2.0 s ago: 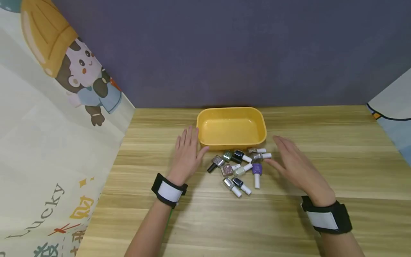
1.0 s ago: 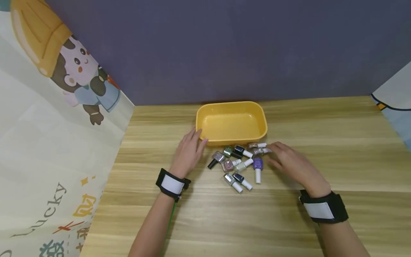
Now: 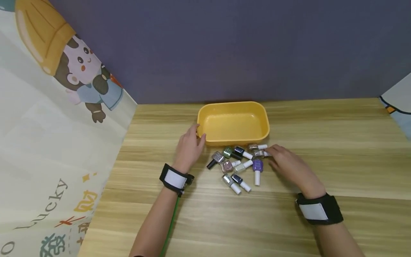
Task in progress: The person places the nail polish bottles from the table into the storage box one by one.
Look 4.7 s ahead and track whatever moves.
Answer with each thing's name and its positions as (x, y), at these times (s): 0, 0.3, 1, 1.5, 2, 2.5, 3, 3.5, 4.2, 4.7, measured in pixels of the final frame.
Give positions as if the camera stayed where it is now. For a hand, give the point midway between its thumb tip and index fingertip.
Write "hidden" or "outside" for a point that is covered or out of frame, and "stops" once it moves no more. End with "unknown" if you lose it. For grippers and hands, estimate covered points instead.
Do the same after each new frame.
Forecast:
gold glitter nail polish bottle: (261, 153) (261, 153) (261, 153) (261, 153) (260, 155) (259, 154) (258, 156) (258, 153) (259, 141) (263, 135)
right hand: (270, 156) (270, 156) (270, 157) (268, 157) (266, 157) (264, 155) (262, 155) (262, 153) (265, 142) (269, 135)

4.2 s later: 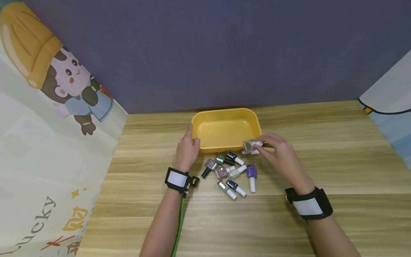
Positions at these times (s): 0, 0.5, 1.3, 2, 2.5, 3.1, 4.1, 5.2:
gold glitter nail polish bottle: (252, 145) (256, 139) (250, 133) (251, 133) (251, 135) (251, 136) stops
right hand: (257, 145) (261, 139) (255, 132) (255, 131) (255, 133) stops

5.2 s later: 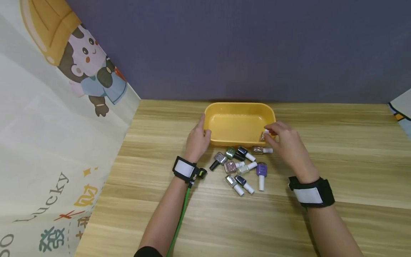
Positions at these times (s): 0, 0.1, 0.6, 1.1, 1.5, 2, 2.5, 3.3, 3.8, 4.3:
right hand: (268, 132) (267, 132) (258, 137) (253, 144) (252, 152) (253, 162) (252, 170) (255, 172) stops

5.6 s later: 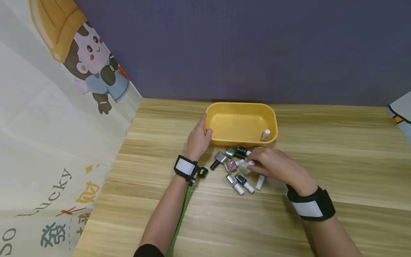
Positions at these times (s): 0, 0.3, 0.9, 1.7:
pale cream nail polish bottle: (246, 167) (244, 164) (248, 147) (253, 136)
right hand: (250, 168) (250, 166) (254, 150) (259, 139)

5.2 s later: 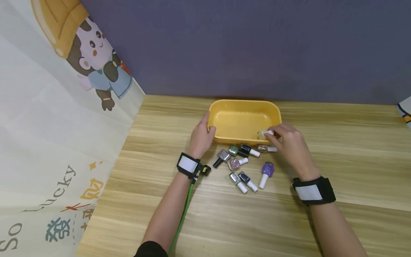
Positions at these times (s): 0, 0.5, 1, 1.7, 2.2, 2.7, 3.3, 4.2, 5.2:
right hand: (271, 134) (269, 135) (269, 135) (270, 134) (268, 134) (266, 140) (259, 147) (250, 157) (248, 165)

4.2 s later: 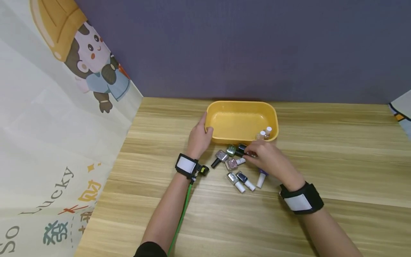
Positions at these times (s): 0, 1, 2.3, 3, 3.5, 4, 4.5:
pink glitter nail polish bottle: (234, 163) (234, 163) (235, 164) (239, 162) (239, 159) (240, 155) (241, 151)

